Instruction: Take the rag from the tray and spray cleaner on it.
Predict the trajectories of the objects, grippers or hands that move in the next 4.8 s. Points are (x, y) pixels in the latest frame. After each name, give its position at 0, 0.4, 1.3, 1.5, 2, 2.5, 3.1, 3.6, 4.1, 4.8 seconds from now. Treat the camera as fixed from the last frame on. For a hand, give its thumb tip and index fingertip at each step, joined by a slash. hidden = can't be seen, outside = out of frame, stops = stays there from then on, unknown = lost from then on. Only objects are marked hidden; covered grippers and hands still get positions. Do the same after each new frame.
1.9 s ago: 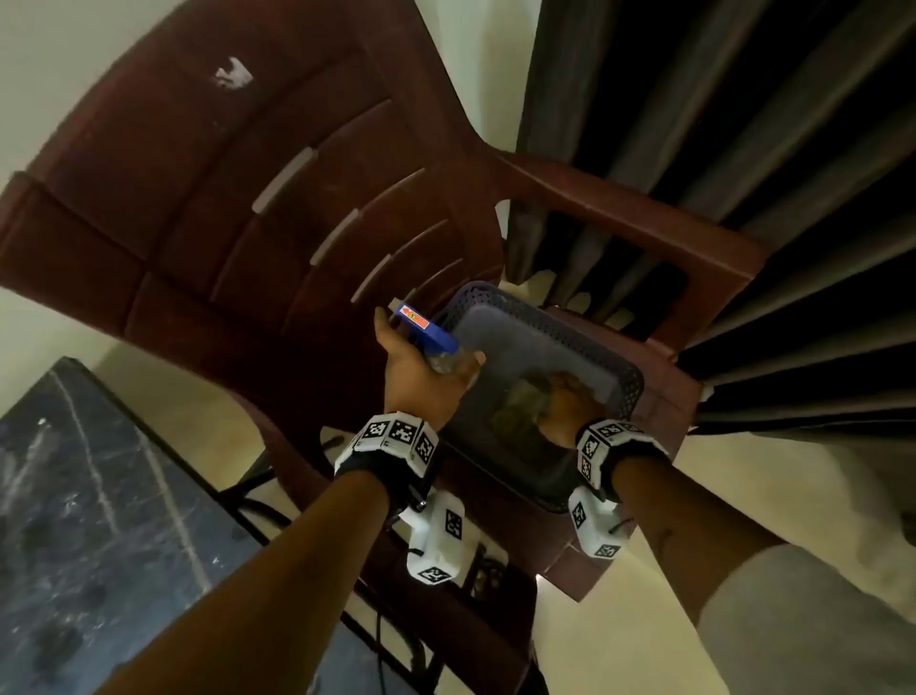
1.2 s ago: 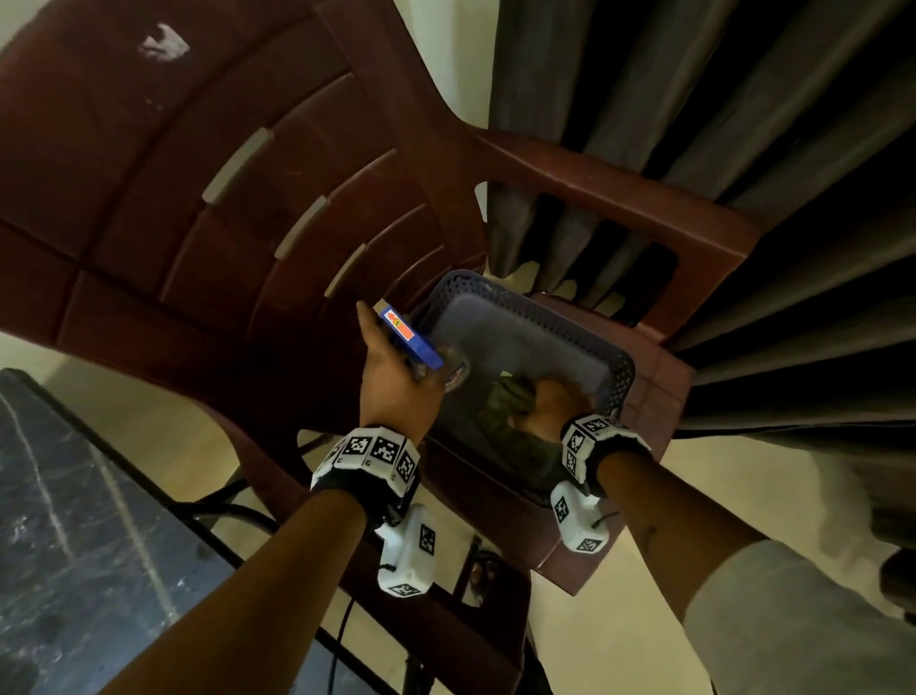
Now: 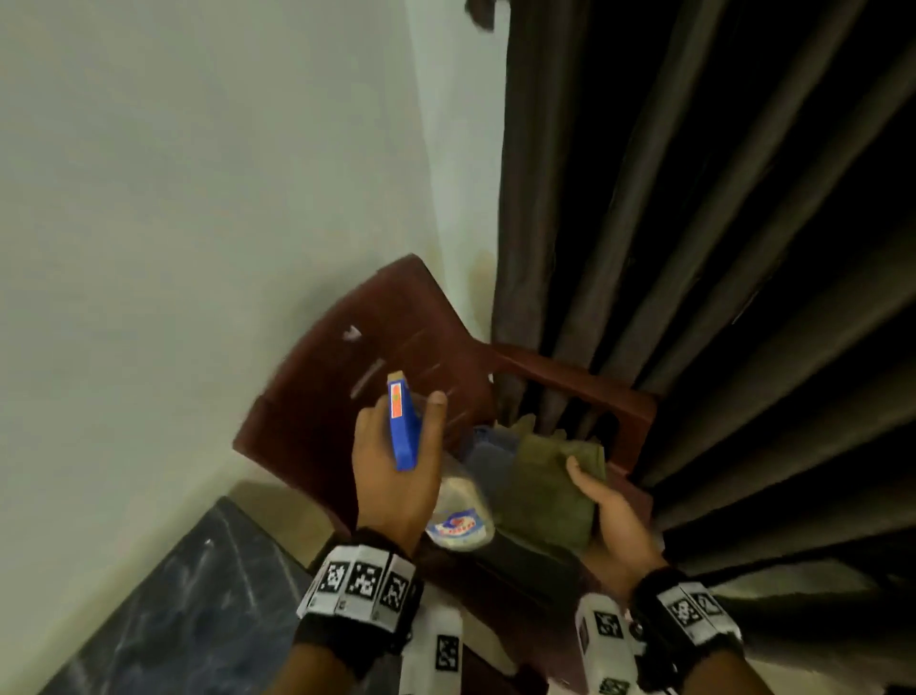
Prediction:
clear spray bottle with blue nozzle: (441, 483) outside hidden hidden hidden hidden hidden hidden hidden hidden
olive green folded rag: (551, 492) (272, 636) hidden hidden hidden hidden hidden hidden hidden hidden
left hand: (436, 398)/(425, 419) outside unknown
right hand: (567, 466)/(544, 462) (354, 532)/(264, 547) unknown

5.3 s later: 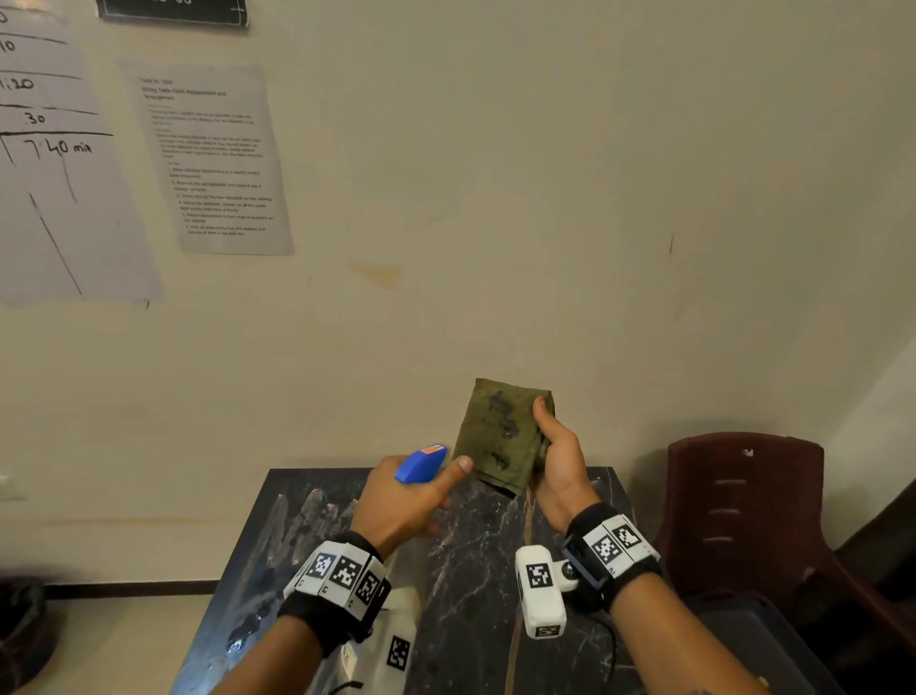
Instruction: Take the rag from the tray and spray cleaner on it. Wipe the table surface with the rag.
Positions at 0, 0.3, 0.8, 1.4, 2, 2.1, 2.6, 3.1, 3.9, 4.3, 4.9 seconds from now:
clear spray bottle with blue nozzle: (408, 559) (405, 550) (411, 538) (409, 553) (428, 538) (434, 538) (448, 549) (450, 558) (439, 591) (447, 588) (427, 555)
olive green folded rag: (502, 436) (501, 435) (500, 453) (501, 452) (501, 464) (503, 467) (509, 470) (504, 467) (502, 455) (501, 460) (575, 529)
left hand: (464, 455)/(445, 488) (454, 446)/(437, 482) (465, 437)/(446, 471) (462, 450)/(448, 481) (489, 429)/(480, 450) (498, 427)/(489, 452) (521, 443)/(503, 471) (515, 449)/(495, 476) (514, 495)/(493, 521) (514, 485)/(496, 513) (455, 448)/(453, 482)
right hand: (538, 401)/(504, 406) (535, 403)/(503, 407) (531, 418)/(499, 420) (536, 420)/(502, 421) (524, 425)/(494, 430) (524, 427)/(491, 433) (533, 432)/(494, 438) (534, 429)/(495, 433) (540, 428)/(504, 433) (536, 434)/(500, 444) (612, 504)/(592, 507)

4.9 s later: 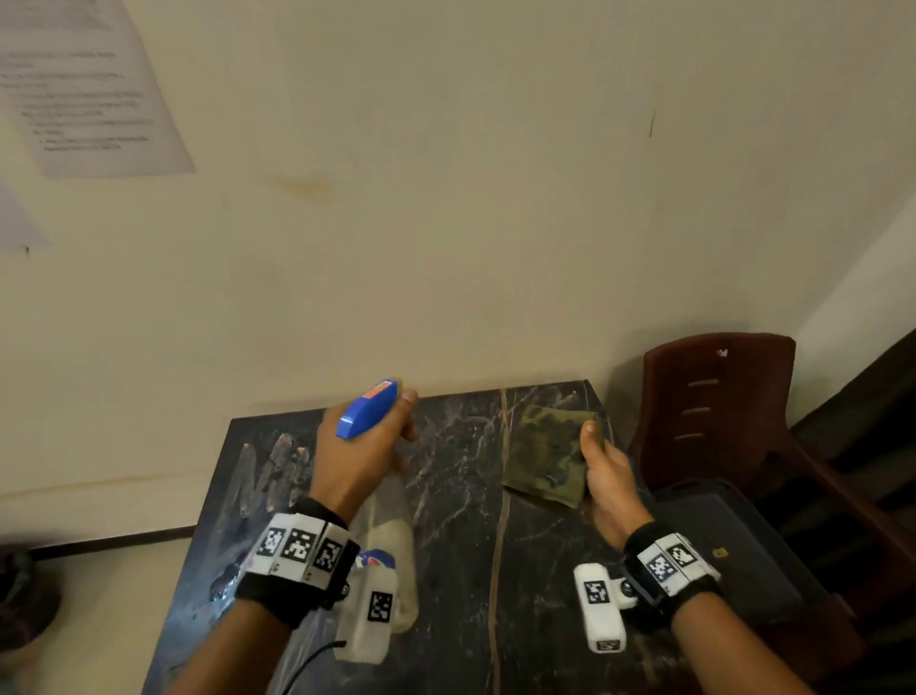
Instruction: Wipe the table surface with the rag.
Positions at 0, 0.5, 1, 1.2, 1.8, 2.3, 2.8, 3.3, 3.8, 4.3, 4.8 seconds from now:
clear spray bottle with blue nozzle: (384, 509) (469, 511) (580, 531) (584, 533) (555, 618) (564, 640) (573, 628) (573, 638) (579, 645) (581, 658) (593, 678)
olive green folded rag: (548, 454) (577, 514) (627, 530) (626, 531) (616, 544) (629, 555) (658, 561) (624, 583) (615, 600) (613, 618) (613, 636)
left hand: (405, 389)/(407, 427) (492, 419)/(493, 445) (591, 451)/(591, 475) (591, 458)/(588, 486) (562, 522)/(558, 554) (573, 546)/(576, 575) (579, 540)/(582, 564) (580, 550)/(583, 571) (587, 555)/(589, 579) (589, 565)/(591, 590) (601, 582)/(602, 608)
right hand: (586, 426)/(565, 430) (594, 484)/(588, 492) (633, 530)/(641, 514) (624, 545)/(624, 517) (596, 563)/(603, 535) (623, 574)/(621, 549) (648, 580)/(647, 558) (621, 609)/(619, 580) (615, 633)/(612, 599) (612, 650)/(606, 620) (609, 677)/(606, 637)

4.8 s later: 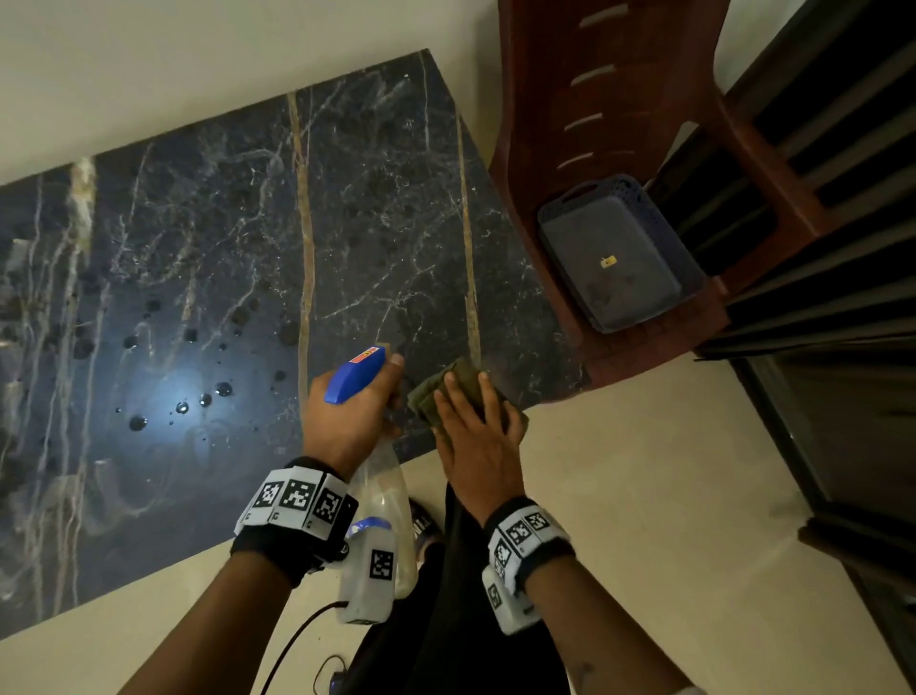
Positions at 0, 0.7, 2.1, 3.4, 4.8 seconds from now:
clear spray bottle with blue nozzle: (378, 467) (397, 451) (370, 433) (370, 310) (353, 284)
olive green folded rag: (445, 393) (522, 365) (484, 372) (496, 259) (430, 250)
left hand: (393, 355)/(398, 384) (416, 342)/(418, 371) (382, 318)/(387, 351) (373, 204)/(378, 220) (362, 186)/(367, 206)
right hand: (437, 434)/(438, 395) (516, 408)/(520, 363) (480, 411)/(479, 375) (486, 281)/(491, 255) (427, 277)/(422, 250)

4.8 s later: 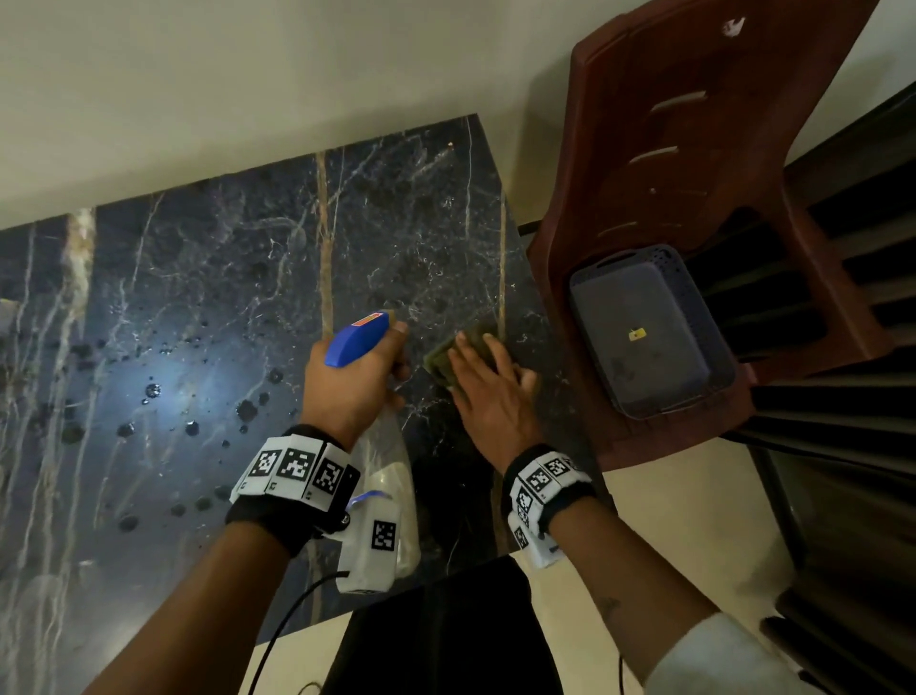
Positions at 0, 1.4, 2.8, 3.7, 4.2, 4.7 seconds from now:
clear spray bottle with blue nozzle: (381, 440) (360, 416) (385, 373) (386, 348) (377, 333) (373, 324)
olive green folded rag: (461, 357) (505, 280) (466, 263) (445, 278) (436, 251) (425, 244)
left hand: (399, 321)/(403, 347) (380, 300)/(382, 327) (387, 253)/(395, 289) (398, 238)/(406, 267) (389, 231)/(393, 258) (383, 219)/(386, 254)
right hand: (455, 388)/(451, 355) (493, 304)/(502, 271) (463, 285)/(458, 254) (442, 312)/(433, 280) (426, 282)/(424, 251) (406, 286)/(403, 251)

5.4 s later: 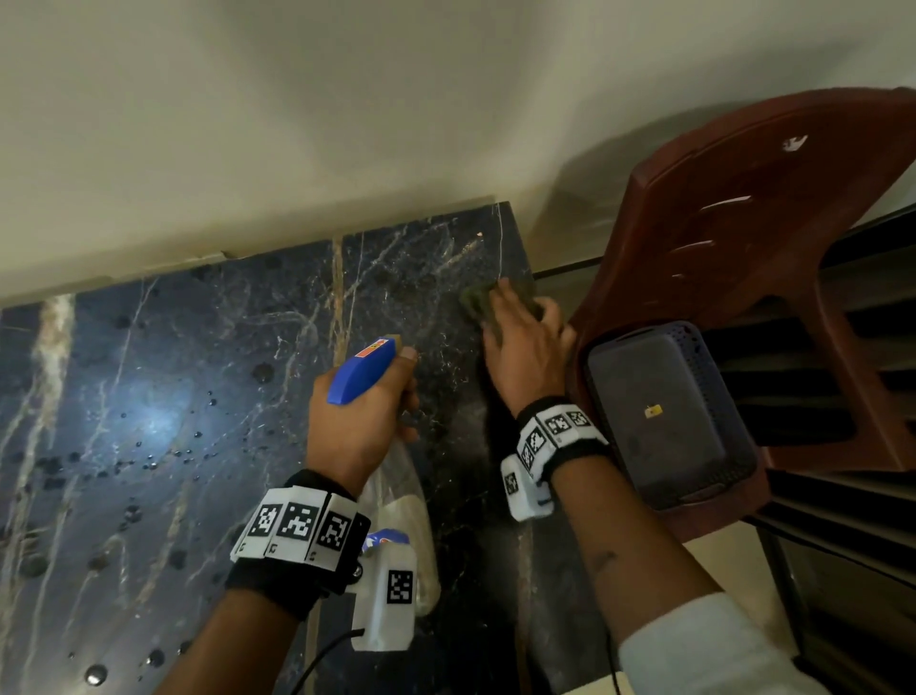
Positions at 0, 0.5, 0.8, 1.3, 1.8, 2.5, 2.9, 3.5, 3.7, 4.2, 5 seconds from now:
clear spray bottle with blue nozzle: (392, 471) (374, 466) (379, 459) (390, 464) (376, 464) (345, 467) (335, 474) (291, 531) (288, 564) (300, 562) (222, 613)
olive green folded rag: (494, 302) (482, 292) (450, 294) (452, 262) (471, 239) (411, 233) (460, 217) (380, 241) (328, 268) (318, 307) (386, 334)
left hand: (406, 347)/(411, 375) (381, 339)/(387, 373) (384, 338)/(389, 374) (400, 344)/(407, 376) (381, 343)/(385, 385) (354, 346)/(359, 386) (335, 351)/(345, 390) (272, 397)/(294, 442) (263, 427)/(287, 466) (287, 425)/(304, 462) (220, 468)/(238, 499)
right hand: (487, 329)/(490, 294) (472, 317)/(474, 284) (441, 324)/(440, 291) (440, 292)/(445, 259) (449, 266)/(456, 239) (398, 264)/(396, 233) (437, 239)/(439, 225) (357, 271)/(362, 257) (329, 296)/(328, 274) (317, 337)/(310, 306) (367, 363)/(375, 327)

